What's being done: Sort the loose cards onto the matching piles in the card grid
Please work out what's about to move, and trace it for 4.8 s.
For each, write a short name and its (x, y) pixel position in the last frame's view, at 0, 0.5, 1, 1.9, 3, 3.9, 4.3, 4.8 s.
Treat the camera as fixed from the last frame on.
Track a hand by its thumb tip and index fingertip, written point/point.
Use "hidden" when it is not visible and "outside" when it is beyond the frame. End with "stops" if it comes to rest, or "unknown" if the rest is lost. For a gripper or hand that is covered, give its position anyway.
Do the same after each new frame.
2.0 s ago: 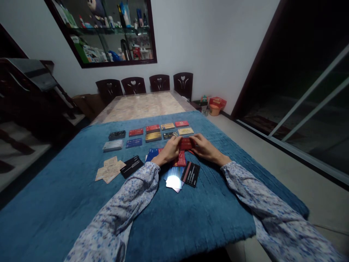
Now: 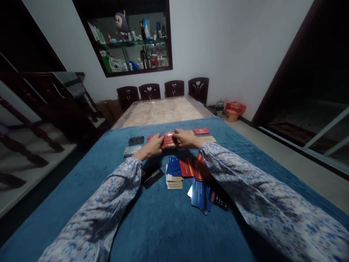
red card: (169, 140) (157, 139) (154, 138) (154, 139) stops
cream card: (136, 178) (136, 178) (136, 178) (136, 178) (136, 178) (136, 178) (136, 178) (129, 183)
left hand: (161, 148)/(165, 145) (151, 145)/(154, 142) (148, 143)/(151, 141) (147, 144)/(152, 143) (147, 143)/(152, 139) (142, 152)/(149, 146) (133, 165)/(138, 160) (125, 181)/(129, 180)
right hand: (176, 146)/(174, 142) (164, 142)/(163, 139) (161, 142)/(160, 138) (161, 141)/(158, 140) (160, 142)/(158, 138) (155, 142)/(155, 144) (147, 156)/(146, 158) (137, 180)/(135, 175)

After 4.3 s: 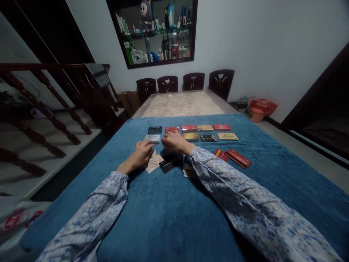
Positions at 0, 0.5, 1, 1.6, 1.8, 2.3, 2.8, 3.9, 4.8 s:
cream card: (154, 163) (150, 163) (148, 163) (147, 162) (146, 158) (148, 157) (147, 157) (150, 155) (156, 152)
left hand: (151, 151)/(156, 147) (145, 163)/(147, 162) (143, 169)/(146, 165) (140, 164)/(145, 164) (138, 161)/(144, 161) (142, 158)/(147, 153) (142, 159)/(146, 152) (147, 160)/(149, 152) (152, 159)/(155, 152)
right hand: (165, 144)/(163, 146) (155, 164)/(153, 159) (156, 166)/(154, 164) (154, 160)/(156, 162) (156, 157)/(156, 160) (157, 153)/(152, 152) (156, 157)/(153, 155) (159, 156)/(156, 155) (166, 152)/(165, 150)

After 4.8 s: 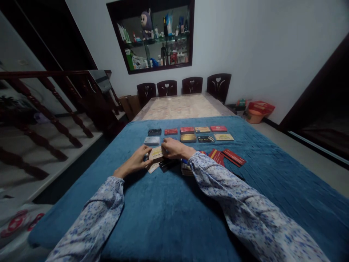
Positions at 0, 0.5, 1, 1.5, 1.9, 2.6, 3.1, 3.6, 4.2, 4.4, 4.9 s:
cream card: (156, 153) (170, 148) (193, 143) (210, 140) (217, 135) (222, 134) stops
left hand: (152, 159)/(154, 153) (165, 154)/(168, 149) (187, 149)/(188, 145) (203, 145)/(202, 143) (209, 140)/(210, 139) (215, 139)/(215, 139) (214, 139)/(214, 140) (214, 138)/(216, 140) (218, 136)/(215, 139) (216, 140)/(217, 140) (214, 149)/(222, 148)
right hand: (165, 153)/(164, 151) (180, 150)/(179, 147) (203, 145)/(201, 144) (219, 143)/(218, 143) (227, 138)/(224, 139) (229, 137)/(226, 137) (228, 136)/(225, 137) (227, 138)/(225, 138) (228, 137)/(224, 136) (230, 138)/(227, 136) (234, 147)/(227, 142)

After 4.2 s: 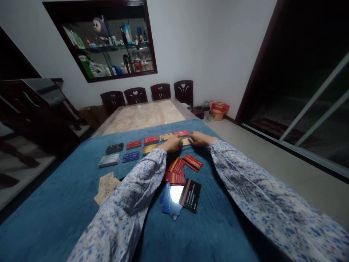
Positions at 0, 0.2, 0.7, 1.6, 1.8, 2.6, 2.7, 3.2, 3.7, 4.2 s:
red card with striped back: (193, 162) (193, 162) (193, 162) (192, 164) (192, 164) (191, 161) (191, 160) (193, 154) stops
left hand: (182, 143)/(181, 146) (181, 147)/(182, 147) (179, 158)/(186, 155) (184, 166)/(189, 168) (185, 166)/(188, 169) (182, 161)/(190, 162) (180, 161)/(189, 161) (181, 159)/(192, 155) (182, 156)/(189, 152) (187, 156)/(190, 153)
right hand: (191, 142)/(189, 141) (193, 143)/(190, 141) (195, 153)/(190, 148) (191, 170)/(195, 165) (194, 169)/(196, 166) (196, 162)/(195, 162) (197, 160)/(194, 160) (202, 158)/(194, 153) (201, 156)/(196, 153) (200, 157)/(194, 151)

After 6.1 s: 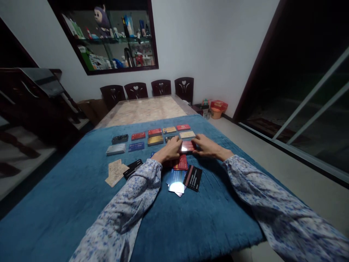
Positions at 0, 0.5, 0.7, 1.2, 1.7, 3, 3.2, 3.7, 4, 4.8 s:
red card with striped back: (188, 146) (169, 147) (159, 147) (145, 145) (139, 139) (138, 137) (138, 137) (138, 138) stops
left hand: (179, 152)/(182, 149) (163, 153)/(166, 147) (156, 153)/(158, 147) (141, 152)/(143, 148) (136, 146)/(137, 144) (133, 143)/(137, 142) (133, 144)/(137, 141) (134, 143)/(138, 141) (134, 143)/(137, 141) (126, 153)/(133, 147)
right hand: (193, 152)/(192, 147) (176, 152)/(175, 147) (169, 151)/(168, 147) (156, 148)/(154, 145) (148, 143)/(147, 139) (147, 140)/(145, 138) (147, 140)/(145, 138) (147, 139)/(144, 138) (148, 140)/(145, 138) (143, 140)/(145, 142)

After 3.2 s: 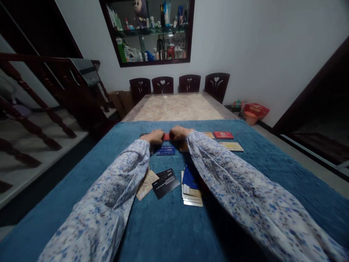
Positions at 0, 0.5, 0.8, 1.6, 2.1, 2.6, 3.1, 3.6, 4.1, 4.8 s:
black card with white text: (166, 185) (166, 185) (166, 185) (166, 185) (166, 185) (163, 184) (163, 184) (164, 185) (162, 181) (160, 175)
left hand: (159, 142)/(163, 139) (160, 142)/(164, 140) (160, 142)/(163, 139) (153, 152)/(159, 146) (152, 170)/(159, 162) (155, 182)/(163, 179) (161, 198)/(162, 188) (160, 195)/(162, 190) (154, 179)/(161, 177) (152, 177)/(159, 167)
right hand: (174, 140)/(172, 137) (175, 140)/(171, 137) (176, 140)/(172, 137) (174, 142)/(174, 144) (177, 163)/(171, 162) (177, 182)/(167, 175) (178, 183)/(168, 177) (175, 183)/(170, 182) (169, 170)/(166, 172) (173, 169)/(163, 163)

